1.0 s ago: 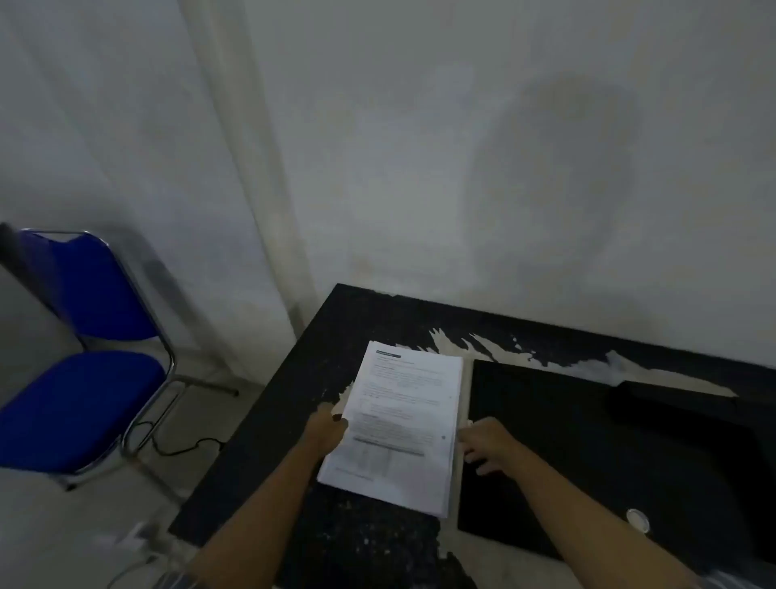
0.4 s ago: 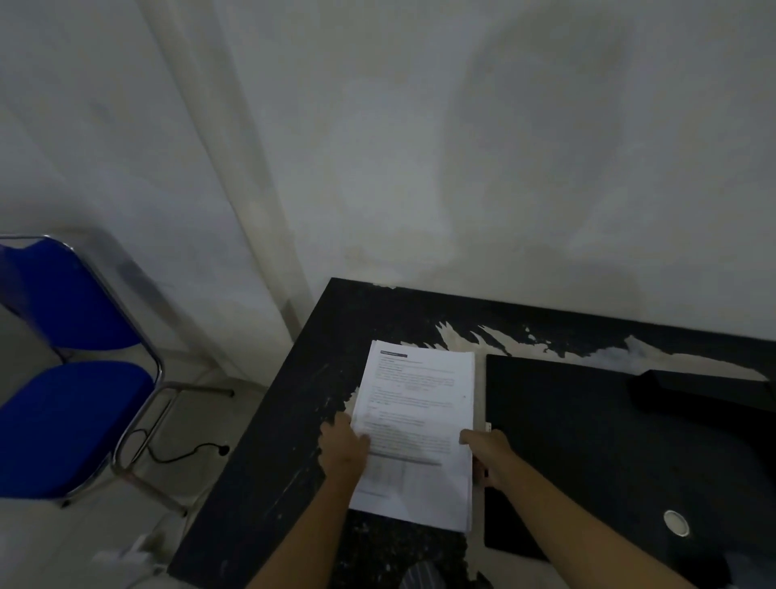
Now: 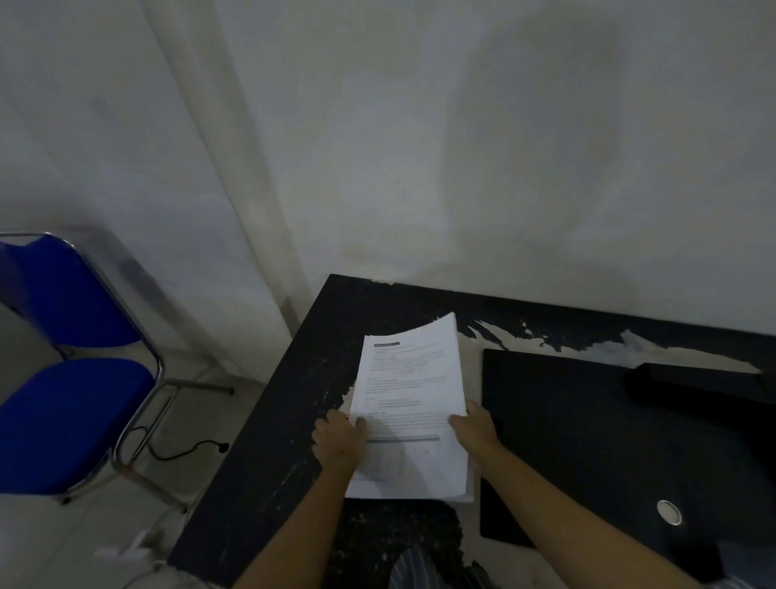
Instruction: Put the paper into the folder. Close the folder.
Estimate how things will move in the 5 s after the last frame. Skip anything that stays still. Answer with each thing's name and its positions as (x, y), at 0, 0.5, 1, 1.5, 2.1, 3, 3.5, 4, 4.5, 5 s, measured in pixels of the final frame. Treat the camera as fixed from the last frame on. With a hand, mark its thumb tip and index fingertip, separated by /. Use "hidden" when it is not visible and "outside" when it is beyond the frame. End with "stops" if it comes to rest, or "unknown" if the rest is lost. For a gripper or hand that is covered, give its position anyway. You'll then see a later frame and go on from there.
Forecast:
stack of printed white paper: (409, 413) (483, 429) (588, 466) (612, 464) (649, 475) outside outside outside stops
black box folder: (640, 461) (640, 461) (640, 461) (640, 461) (656, 472) (623, 458) (635, 462) (686, 479) (686, 479) (707, 478)
left hand: (361, 419)/(340, 419) (431, 411)/(433, 401) (515, 431)/(512, 431) (536, 433)/(528, 434) (561, 453)/(552, 454) (709, 465)/(661, 457) (710, 469)/(663, 454) (546, 470)/(517, 452) (502, 477)/(480, 466) (526, 459)/(514, 438)
right hand: (456, 421)/(445, 413) (536, 438)/(530, 421) (663, 498)/(646, 482) outside outside outside outside (639, 518)/(621, 469) (596, 566)/(565, 487) (621, 505)/(605, 451)

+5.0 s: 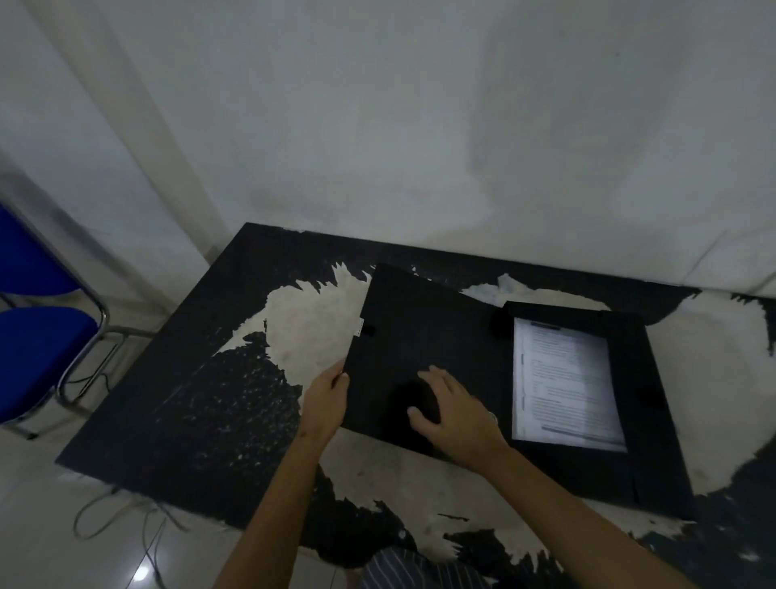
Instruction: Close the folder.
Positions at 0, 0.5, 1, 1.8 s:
black box folder: (507, 391) (575, 390) (587, 393) (559, 402)
left hand: (345, 373)/(348, 359) (557, 401)/(565, 350) (666, 456)/(662, 415) (628, 460)/(610, 445)
right hand: (408, 407)/(418, 368) (526, 298)/(557, 269) (675, 381)/(687, 350) (621, 395)/(658, 377)

